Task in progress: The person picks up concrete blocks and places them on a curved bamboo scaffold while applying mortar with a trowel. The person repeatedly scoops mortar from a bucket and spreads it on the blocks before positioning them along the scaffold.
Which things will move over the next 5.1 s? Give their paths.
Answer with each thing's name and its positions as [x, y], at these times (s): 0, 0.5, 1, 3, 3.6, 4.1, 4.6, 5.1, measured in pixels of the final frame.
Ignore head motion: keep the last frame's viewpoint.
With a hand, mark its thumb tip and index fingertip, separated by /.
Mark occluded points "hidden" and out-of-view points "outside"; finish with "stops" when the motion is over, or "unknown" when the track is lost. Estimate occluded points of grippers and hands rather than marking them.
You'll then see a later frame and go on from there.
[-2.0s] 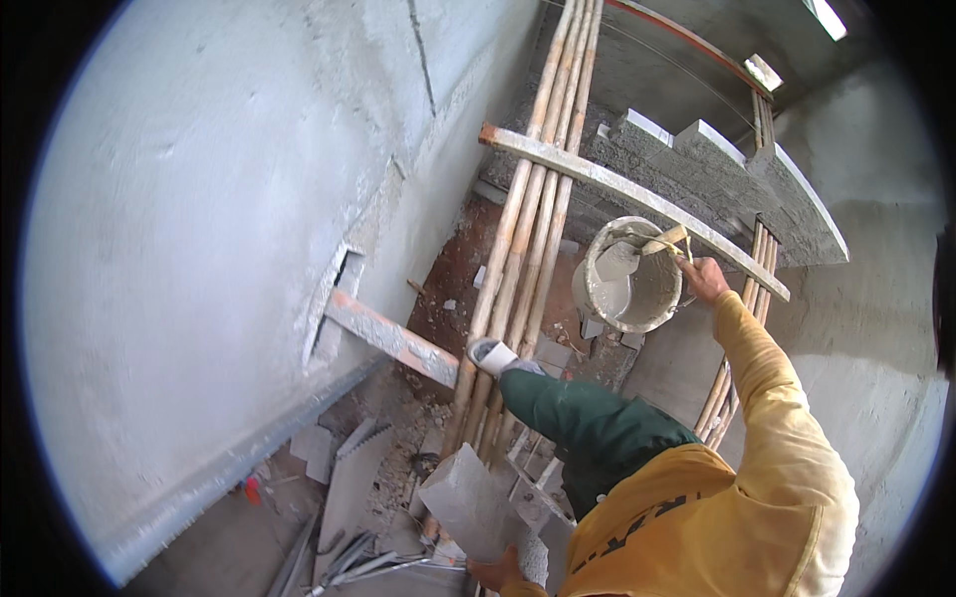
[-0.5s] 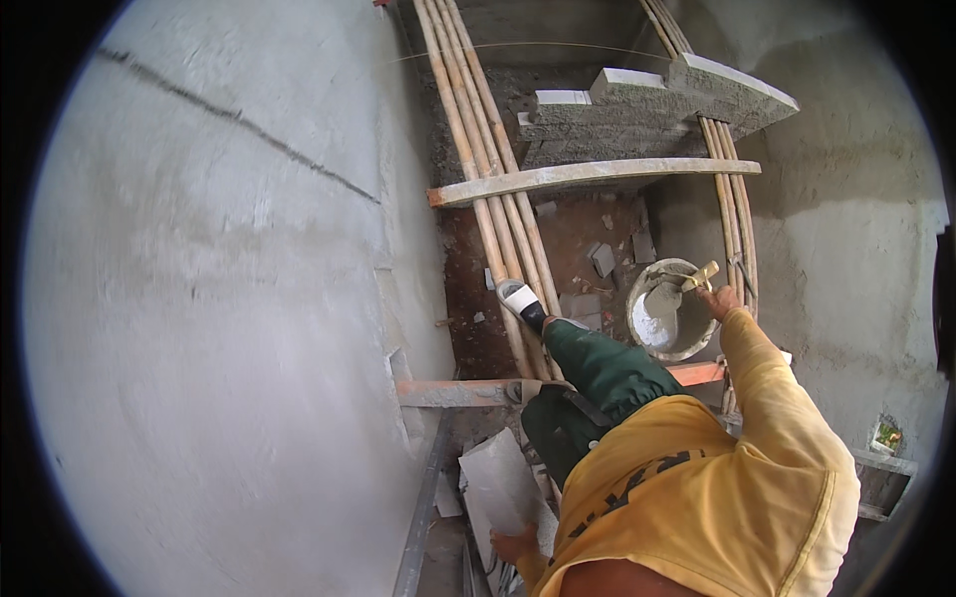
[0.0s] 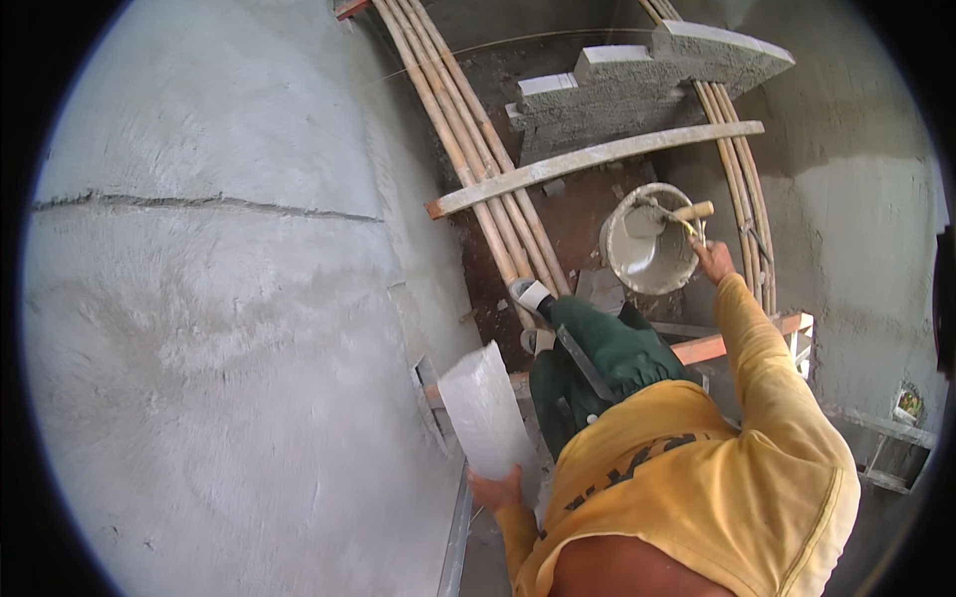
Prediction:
light grey concrete block: [487, 418] [443, 342] [398, 186] [447, 106] [448, 104] [450, 102] [438, 117] [448, 105]
mortar bucket: [651, 239] [653, 271] [646, 309] [568, 371] [576, 353] [579, 352] hidden hidden
left hand: [516, 467]/[471, 467] [447, 388]/[404, 369] [384, 227]/[358, 195] [423, 118]/[424, 89] [437, 116]/[433, 86] [444, 109]/[436, 85] [378, 104]/[373, 112] [380, 116]/[378, 128]
right hand: [691, 240]/[697, 256] [675, 272]/[678, 291] [679, 323]/[673, 346] [590, 398]/[584, 410] [582, 348]/[575, 358] [596, 352]/[587, 367] [658, 191]/[668, 192] [488, 83]/[499, 83]

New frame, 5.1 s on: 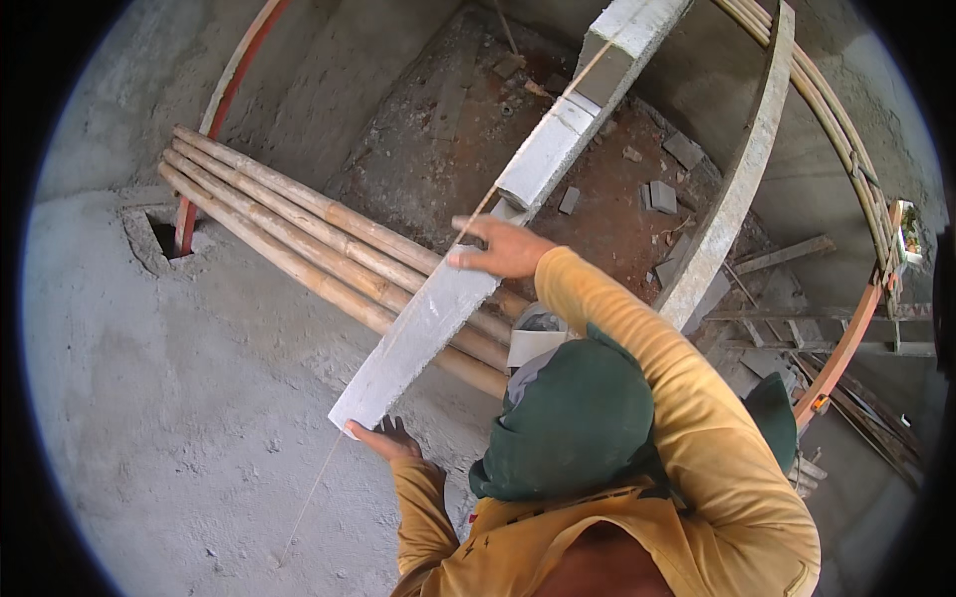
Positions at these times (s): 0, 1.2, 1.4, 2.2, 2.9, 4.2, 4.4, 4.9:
light grey concrete block: [420, 331] [394, 340] [395, 344] [510, 177] [534, 146] [537, 148] [541, 146] [513, 150]
left hand: [344, 426]/[356, 414] [356, 321]/[338, 349] [356, 336]/[343, 347] [507, 208]/[474, 107] [537, 159]/[526, 68] [560, 146]/[521, 68] [559, 149]/[521, 66] [506, 161]/[469, 75]
right hand: [458, 258]/[469, 218] [466, 381]/[453, 338] [460, 382]/[450, 347] [513, 200]/[536, 169] [553, 149]/[561, 144] unknown

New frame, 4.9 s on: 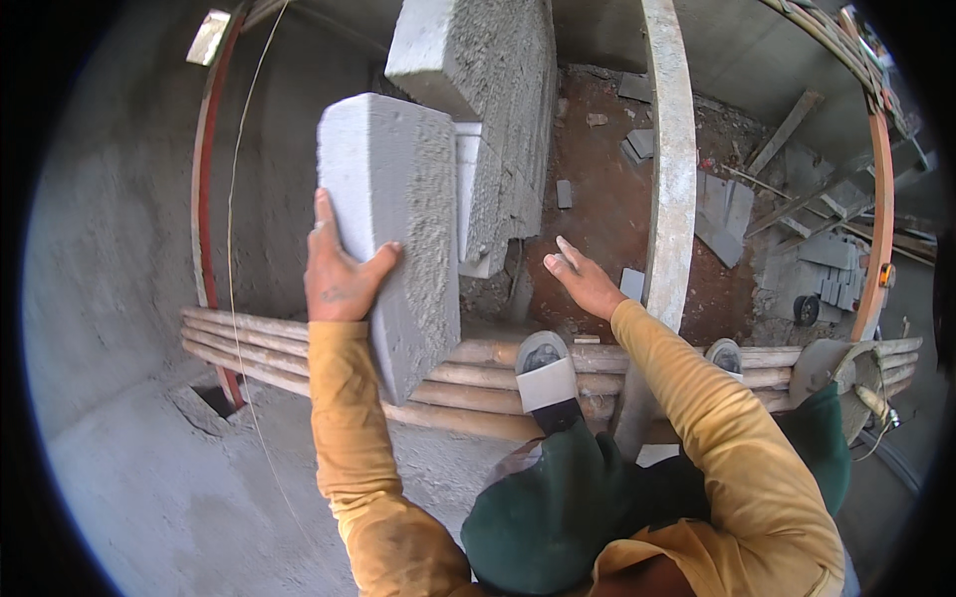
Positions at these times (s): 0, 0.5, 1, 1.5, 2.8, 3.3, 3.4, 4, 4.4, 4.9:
light grey concrete block: [391, 236] [356, 382] [356, 380] [366, 370] hidden hidden hidden hidden hidden [341, 382]
mortar bucket: [839, 388] [839, 388] hidden hidden [874, 410] [834, 407] [831, 405] [846, 377] [833, 257] [630, 224]
wooden-handled trowel: [869, 400] [869, 400] [869, 400] [869, 400] [869, 400] [828, 418] [820, 419] [834, 389] [815, 289] [685, 196]
left hand: [388, 251]/[316, 197] [364, 387]/[307, 358] [314, 379]/[317, 373] [327, 369]/[309, 378] [776, 420]/[770, 364] [795, 432]/[774, 395] [802, 424]/[780, 400] [849, 334]/[840, 338] [867, 214]/[852, 222] [591, 191]/[567, 236]
right hand: [548, 259]/[564, 240] [548, 273]/[560, 250] [552, 301]/[563, 270] [753, 252]/[759, 215] [870, 440]/[862, 432] [836, 437]/[839, 442] [826, 449]/[832, 452] [835, 428]/[848, 417] [824, 323]/[830, 293] [755, 246]/[751, 212]

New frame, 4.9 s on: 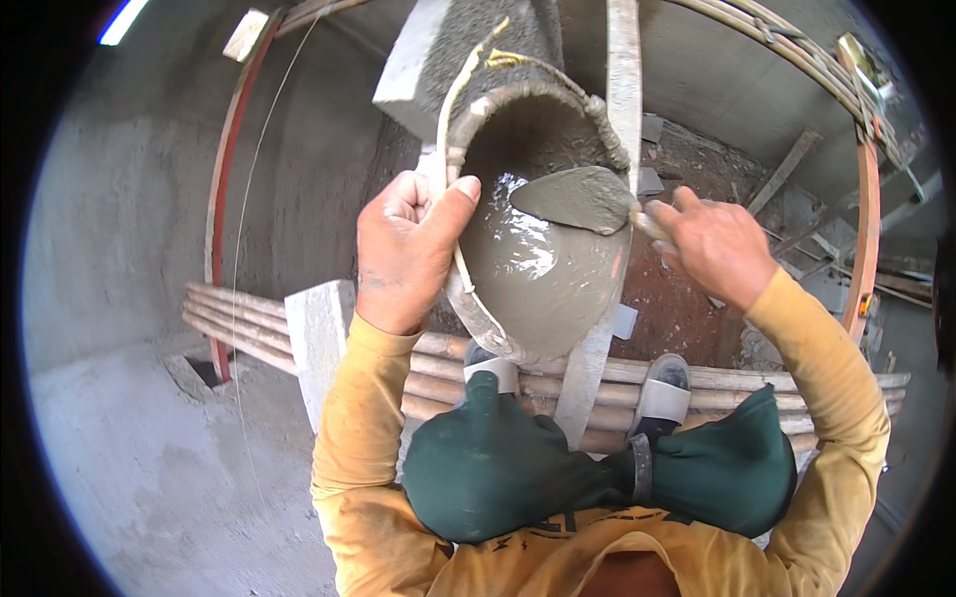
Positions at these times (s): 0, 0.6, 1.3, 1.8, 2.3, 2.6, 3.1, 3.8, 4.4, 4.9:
mortar bucket: [535, 221] [405, 290] [300, 352] [292, 354] [282, 346] [281, 348] [293, 346] stops
wooden-handled trowel: [605, 206] [475, 303] [425, 197] [430, 242] [319, 297] [330, 342] [400, 203] [493, 189] [469, 231] [396, 240]
left hand: [464, 183]/[450, 213] [346, 314]/[350, 331] [237, 404]/[246, 395] [232, 397]/[240, 393] [235, 359]/[245, 374] [234, 361]/[243, 375] [230, 367]/[238, 370] stops
right hand: [666, 247]/[663, 216] [521, 320]/[521, 298] [446, 218]/[457, 227] [447, 260]/[452, 272] [353, 297]/[348, 283] [361, 330]/[361, 320] [441, 167]/[417, 163] [543, 190]/[527, 171] [495, 243]/[511, 241] [438, 248]/[431, 220]

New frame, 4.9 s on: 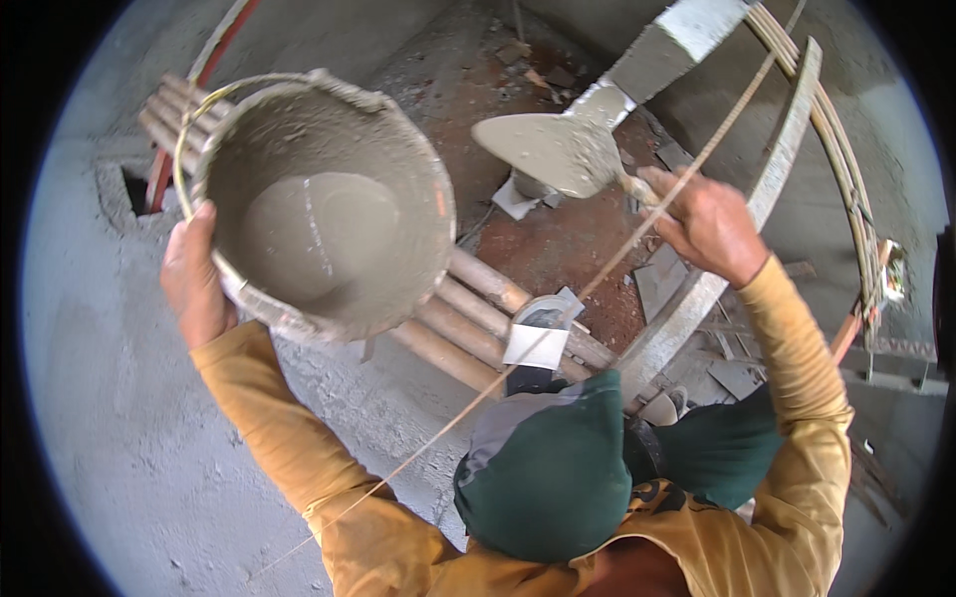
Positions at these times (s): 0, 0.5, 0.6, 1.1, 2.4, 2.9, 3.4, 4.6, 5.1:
mortar bucket: [323, 209] [323, 205] [327, 205] [324, 207] [320, 205] [317, 214] [309, 217] [318, 215] [305, 222]
wooden-handled trowel: [575, 160] [398, 204] [415, 197] [638, 130] [409, 201] [686, 109] [683, 105] [455, 184] [703, 98]
left hand: [201, 207]/[213, 214] [210, 200]/[219, 226] [206, 202]/[216, 221] [199, 205]/[210, 223] [213, 194]/[219, 220] [188, 219]/[200, 212] [180, 217]/[195, 209] [195, 214]/[211, 215] [174, 229]/[192, 217]
right hand: [645, 215]/[646, 178] [461, 219]/[463, 202] [499, 224]/[491, 198] [674, 157]/[668, 169] [484, 222]/[489, 199] [742, 162]/[739, 154] [739, 133]/[740, 138] [560, 205]/[553, 177] [748, 141]/[747, 148]

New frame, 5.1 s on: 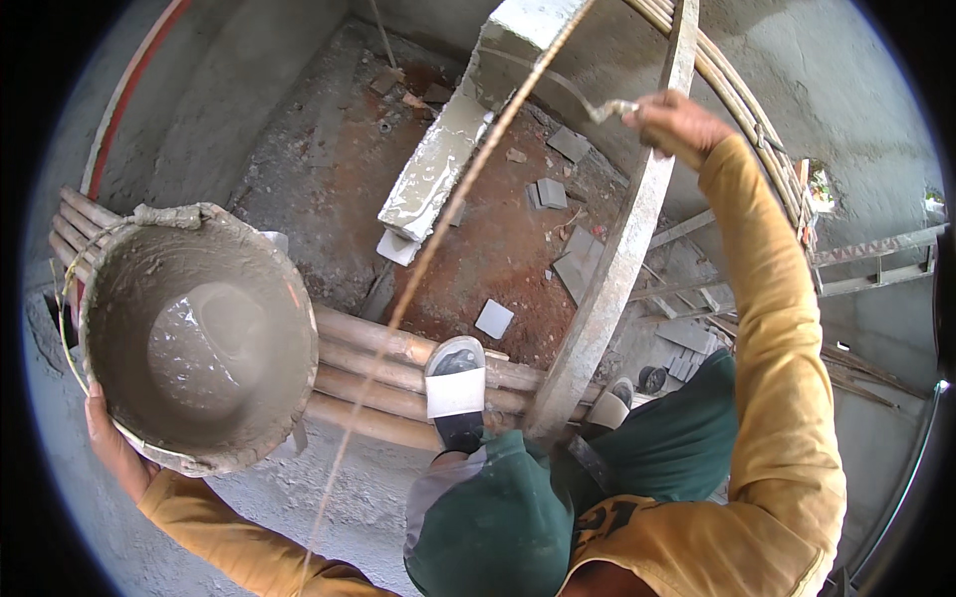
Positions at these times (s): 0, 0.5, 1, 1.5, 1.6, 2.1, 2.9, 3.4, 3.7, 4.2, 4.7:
mortar bucket: [199, 339] [198, 339] [196, 335] [196, 333] [197, 333] [197, 326] [197, 332] [194, 330] [194, 330] [207, 309] [506, 186]
wooden-handled trowel: [565, 87] [581, 59] [533, 104] [568, 43] [572, 63] [352, 180] [484, 140] [584, 52] [573, 49] [692, 143] [760, 290]
left hand: [92, 383]/[103, 364] [90, 377]/[103, 359] [89, 379]/[100, 359] [91, 376]/[103, 356] [90, 376]/[102, 357] [94, 365]/[104, 355] [96, 381]/[107, 363] [95, 383]/[106, 364] [95, 380]/[107, 363] [102, 362]/[118, 359] [411, 157]/[409, 140]
right hand: [624, 119]/[626, 125] [650, 64]/[661, 74] [580, 105]/[597, 104] [631, 58]/[659, 76] [629, 68]/[656, 82] [474, 119]/[470, 99] [585, 173]/[577, 139] [667, 89]/[676, 97] [660, 76]/[665, 82] [736, 204]/[731, 199] [760, 358]/[757, 344]

